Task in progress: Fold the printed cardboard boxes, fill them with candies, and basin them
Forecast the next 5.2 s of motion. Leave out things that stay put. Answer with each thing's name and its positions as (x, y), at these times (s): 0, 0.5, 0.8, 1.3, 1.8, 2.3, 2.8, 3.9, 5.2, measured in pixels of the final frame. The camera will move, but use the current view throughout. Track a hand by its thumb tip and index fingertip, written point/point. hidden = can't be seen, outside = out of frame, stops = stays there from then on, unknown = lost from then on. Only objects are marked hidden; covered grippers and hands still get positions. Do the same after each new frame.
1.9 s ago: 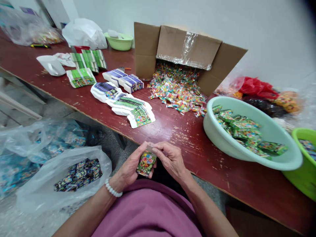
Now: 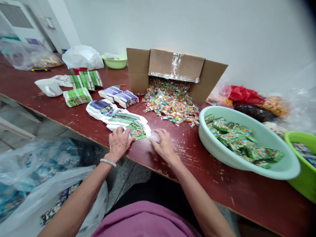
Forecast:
green printed candy box: (137, 131) (136, 131) (138, 136) (146, 162) (148, 169) (147, 162) (152, 168) (147, 176) (126, 198)
left hand: (134, 138)/(129, 130) (134, 139)/(128, 130) (137, 142)/(134, 132) (152, 177)/(148, 178) (152, 185)/(152, 178) (159, 172)/(156, 169) (153, 166)/(148, 155) (147, 155)/(157, 159) (127, 204)/(132, 191)
right hand: (152, 140)/(154, 132) (143, 136)/(147, 134) (150, 142)/(150, 142) (150, 165)/(149, 159) (154, 174)/(152, 169) (152, 165)/(153, 151) (154, 159)/(155, 153) (152, 162)/(151, 164) (167, 131)/(167, 126)

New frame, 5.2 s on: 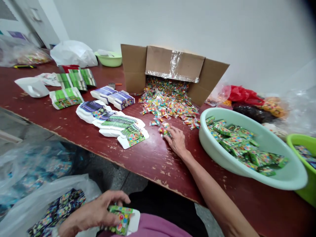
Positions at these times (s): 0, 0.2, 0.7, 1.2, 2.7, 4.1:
green printed candy box: (121, 220) (120, 218) (141, 189) (148, 193) (144, 198) hidden
small clear packet of colorful candies: (165, 133) (168, 142) (161, 164) (159, 183) hidden hidden
left hand: (122, 225)/(128, 207) (125, 225)/(129, 214) (148, 191)/(148, 178) (154, 198)/(156, 184) (143, 169)/(156, 168) (136, 143)/(131, 135)
right hand: (166, 135)/(166, 129) (170, 136)/(168, 135) (164, 158)/(164, 162) (159, 175)/(158, 174) (148, 187)/(147, 184) unknown

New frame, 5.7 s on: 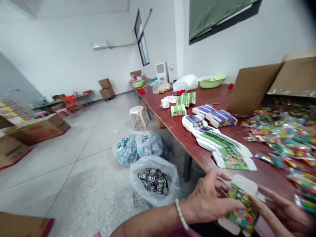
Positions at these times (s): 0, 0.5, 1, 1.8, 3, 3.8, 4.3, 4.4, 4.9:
green printed candy box: (242, 207) (230, 205) (238, 223) outside outside (274, 216) outside (314, 228) outside
left hand: (250, 216)/(231, 181) (230, 203)/(231, 195) (245, 206)/(241, 198) (280, 229)/outside outside (278, 224)/(271, 220) outside (311, 207)/outside (308, 199)/outside

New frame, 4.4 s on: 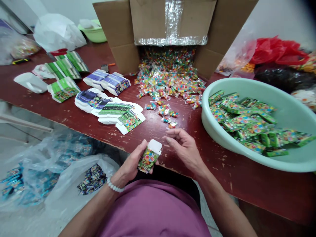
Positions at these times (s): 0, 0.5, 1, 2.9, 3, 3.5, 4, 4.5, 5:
green printed candy box: (131, 120) (131, 120) (131, 120) (148, 144) (149, 146) (149, 150) (150, 154) (152, 156) (152, 157)
green printed candy box: hidden hidden hidden hidden hidden (147, 139) (134, 130) stops
left hand: (151, 143)/(160, 151) (150, 138)/(162, 144) (153, 139)/(167, 144) (142, 135)/(154, 146) (146, 139)/(155, 150) (146, 134)/(152, 140) (157, 157)/(156, 164) (159, 171)/(158, 164) (161, 169)/(163, 160)
right hand: (163, 142)/(163, 137) (156, 147)/(151, 148) (157, 147)/(157, 151) (149, 139)/(149, 130) (149, 143)/(150, 135) (157, 142)/(160, 143) (155, 146)/(158, 149) (154, 160)/(157, 152) (157, 175)/(146, 140)

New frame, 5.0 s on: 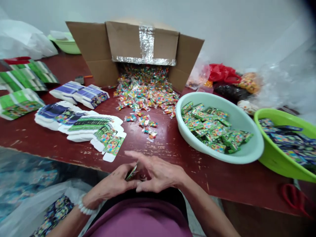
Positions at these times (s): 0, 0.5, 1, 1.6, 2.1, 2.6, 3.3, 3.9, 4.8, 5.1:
green printed candy box: (132, 173) (137, 165) (140, 158) (139, 171) (133, 177) (131, 177) (138, 194) (119, 185) (129, 178) (128, 179)
small clear packet of colorful candies: (152, 136) (152, 136) (152, 136) (152, 136) (152, 136) (152, 136) (151, 136) (150, 144) hidden hidden
left hand: (143, 185)/(145, 174) (150, 165)/(147, 167) (142, 161)/(133, 143) (140, 159)/(138, 158) (133, 155)/(143, 156) unknown
right hand: (137, 193)/(123, 156) (139, 161)/(138, 158) (143, 154)/(148, 141) (143, 154)/(145, 156) (140, 158)/(139, 160) (135, 160)/(138, 163) (152, 141)/(149, 136) (151, 140)/(154, 139) (138, 165)/(137, 154) (136, 164)/(135, 165)

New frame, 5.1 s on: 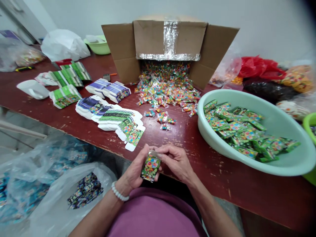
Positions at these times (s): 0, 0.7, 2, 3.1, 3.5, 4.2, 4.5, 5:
green printed candy box: (135, 136) (135, 136) (149, 150) (155, 152) (156, 160) (149, 163) stops
left hand: (152, 146)/(160, 150) (154, 149)/(162, 148) (146, 153)/(146, 150) (156, 154)/(153, 143) (154, 153)/(154, 147) (149, 146)/(161, 151) (151, 146)/(163, 154) (151, 146)/(159, 147)
right hand: (157, 155)/(155, 156) (154, 155)/(157, 159) (152, 139)/(152, 136) (156, 146)/(156, 146) (159, 146)/(158, 148) (157, 151)/(153, 154) (154, 148)/(156, 151) (155, 150)/(154, 153)

